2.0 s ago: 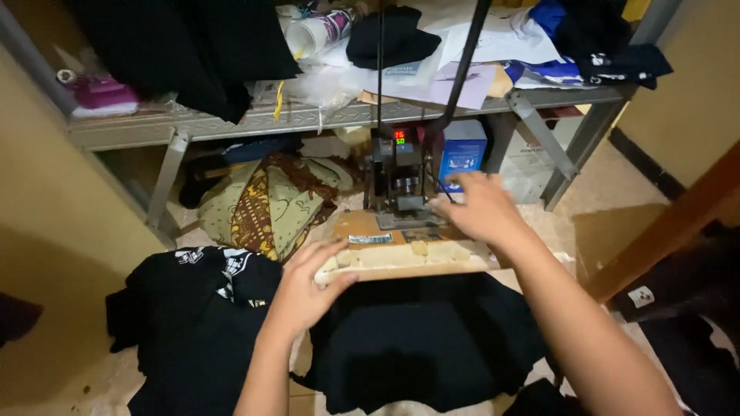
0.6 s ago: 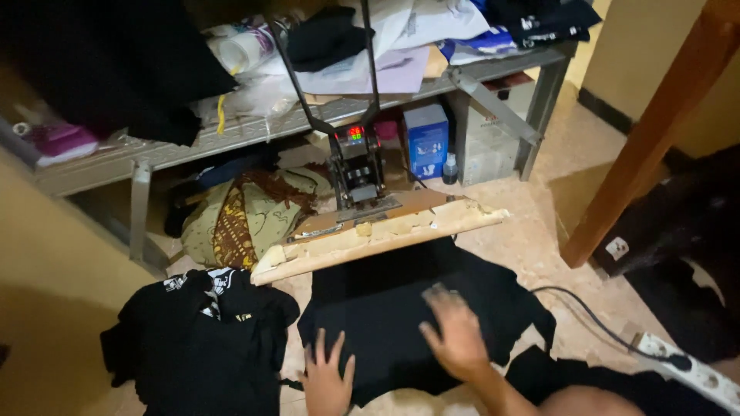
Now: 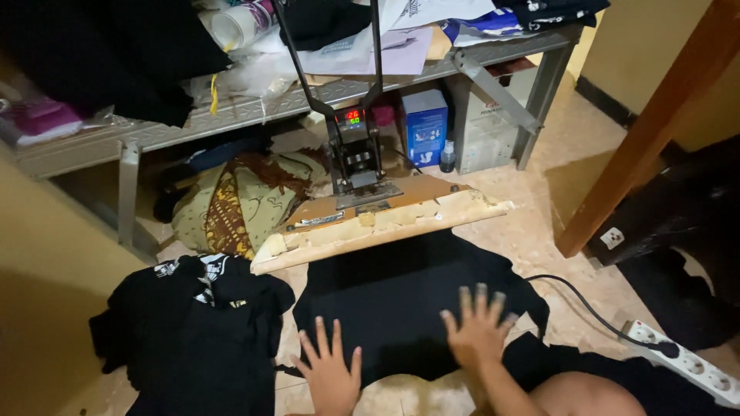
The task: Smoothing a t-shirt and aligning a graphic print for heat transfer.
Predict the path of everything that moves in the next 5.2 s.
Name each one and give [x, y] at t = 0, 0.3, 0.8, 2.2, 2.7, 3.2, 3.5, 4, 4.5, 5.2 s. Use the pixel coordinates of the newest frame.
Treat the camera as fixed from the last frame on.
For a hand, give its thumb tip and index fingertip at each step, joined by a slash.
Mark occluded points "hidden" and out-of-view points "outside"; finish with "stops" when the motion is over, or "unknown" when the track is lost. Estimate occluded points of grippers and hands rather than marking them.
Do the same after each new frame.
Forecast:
plain black t-shirt: [407, 303] [406, 303] [406, 302] [409, 310] [416, 318] [416, 305] [410, 308] [400, 308] stops
left hand: [359, 347]/[336, 322] [371, 356]/[360, 328] [356, 349]/[335, 325] [464, 319]/[463, 289] [483, 306]/[460, 274] [482, 305]/[459, 274] [462, 299]/[464, 276] [439, 305]/[443, 278] [439, 313]/[446, 285] [444, 310]/[443, 280]
right hand: [445, 312]/[465, 288] [410, 339]/[414, 311] [422, 326]/[427, 299] [481, 281]/[480, 272] [473, 270]/[483, 255] [493, 250]/[491, 244] [462, 262]/[460, 260] [453, 296]/[451, 292] [453, 320]/[450, 315] [461, 313]/[464, 301]

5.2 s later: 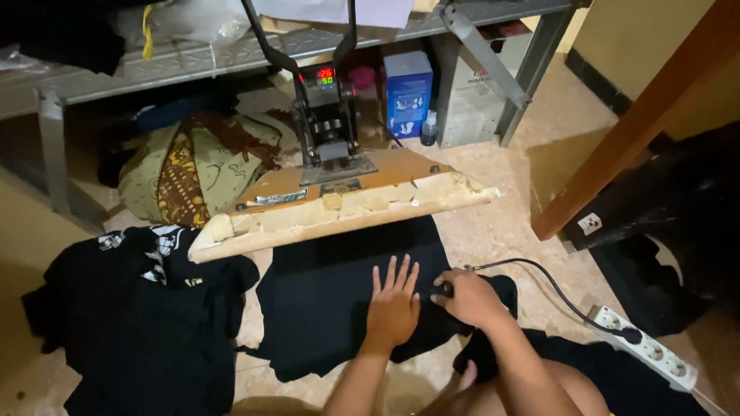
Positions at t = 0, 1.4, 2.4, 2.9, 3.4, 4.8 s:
plain black t-shirt: [364, 295] [373, 294] [382, 295] [380, 290] stops
left hand: [417, 295]/[418, 263] [416, 293]/[403, 260] [419, 292]/[412, 261] [419, 295]/[403, 261] [317, 316]/[296, 290] [314, 318]/[293, 291]
right hand: [434, 299]/[438, 285] [410, 276]/[405, 259] [410, 256]/[399, 252] [409, 291]/[404, 265] [422, 271]/[424, 254] [401, 291]/[407, 265]

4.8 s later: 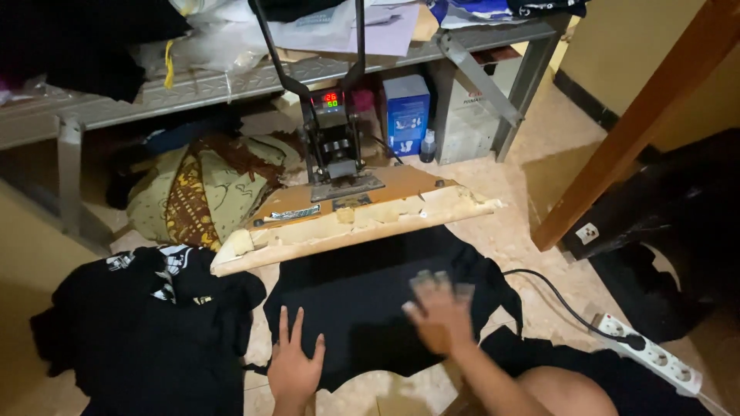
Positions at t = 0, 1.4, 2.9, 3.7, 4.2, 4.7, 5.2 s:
left hand: [321, 336]/[301, 309] [321, 336]/[302, 309] [374, 343]/[362, 311] stops
right hand: [407, 306]/[412, 280] [403, 318]/[409, 289] [429, 294]/[449, 270] [367, 354]/[366, 316] [413, 309]/[428, 278] [433, 292]/[451, 269] [409, 312]/[423, 285]

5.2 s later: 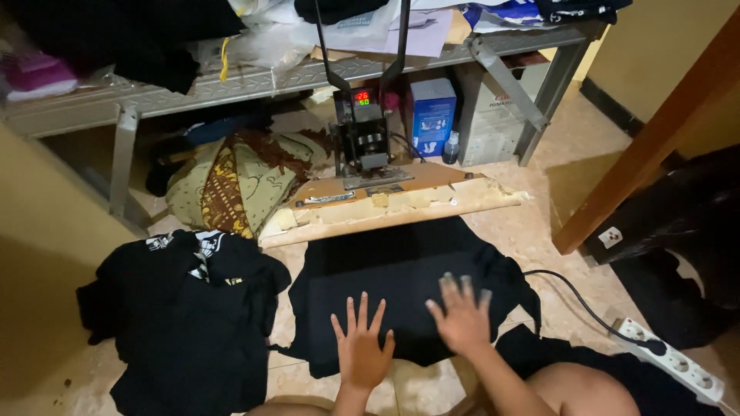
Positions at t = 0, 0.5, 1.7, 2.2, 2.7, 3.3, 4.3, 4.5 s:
right hand: [428, 302]/[442, 278] [403, 321]/[406, 294] [392, 331]/[396, 301] [391, 334]/[391, 303] [426, 306]/[435, 281] [425, 306]/[437, 283] [408, 317]/[412, 292] [432, 300]/[442, 278]

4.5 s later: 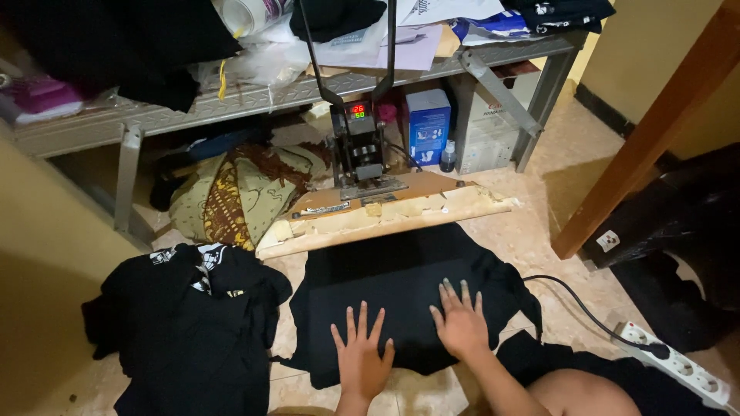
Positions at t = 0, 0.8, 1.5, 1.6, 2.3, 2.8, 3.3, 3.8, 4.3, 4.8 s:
left hand: [393, 338]/[383, 308] [392, 339]/[383, 308] [391, 340]/[383, 308] [392, 339]/[383, 308] [392, 339]/[383, 308] [353, 327]/[337, 307] stops
right hand: [432, 308]/[442, 286] [409, 324]/[415, 299] [408, 325]/[414, 299] [395, 343]/[395, 313] [411, 323]/[417, 297] [418, 317]/[426, 293] [432, 308]/[444, 285] [410, 320]/[416, 297] [390, 346]/[387, 317] [409, 321]/[418, 296]

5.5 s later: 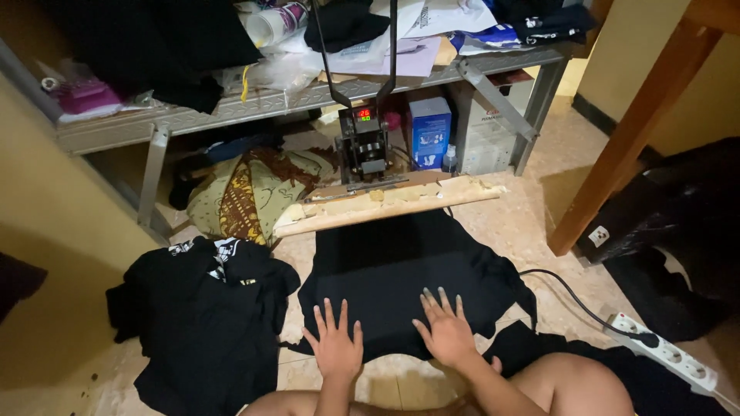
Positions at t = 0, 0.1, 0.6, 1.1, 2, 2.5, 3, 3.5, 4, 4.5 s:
left hand: [358, 322]/[344, 300] [359, 325]/[345, 303] [364, 335]/[347, 312] [369, 336]/[355, 312] [372, 301]/[362, 280] [370, 300]/[366, 283] [378, 299]/[369, 278] stops
right hand: [414, 321]/[421, 296] [415, 322]/[422, 296] [418, 329]/[423, 303] [424, 322]/[431, 300] [393, 301]/[399, 280] [388, 291]/[401, 275] [391, 290]/[400, 272] [399, 284]/[406, 265] [411, 280]/[419, 263] [388, 295]/[390, 276]

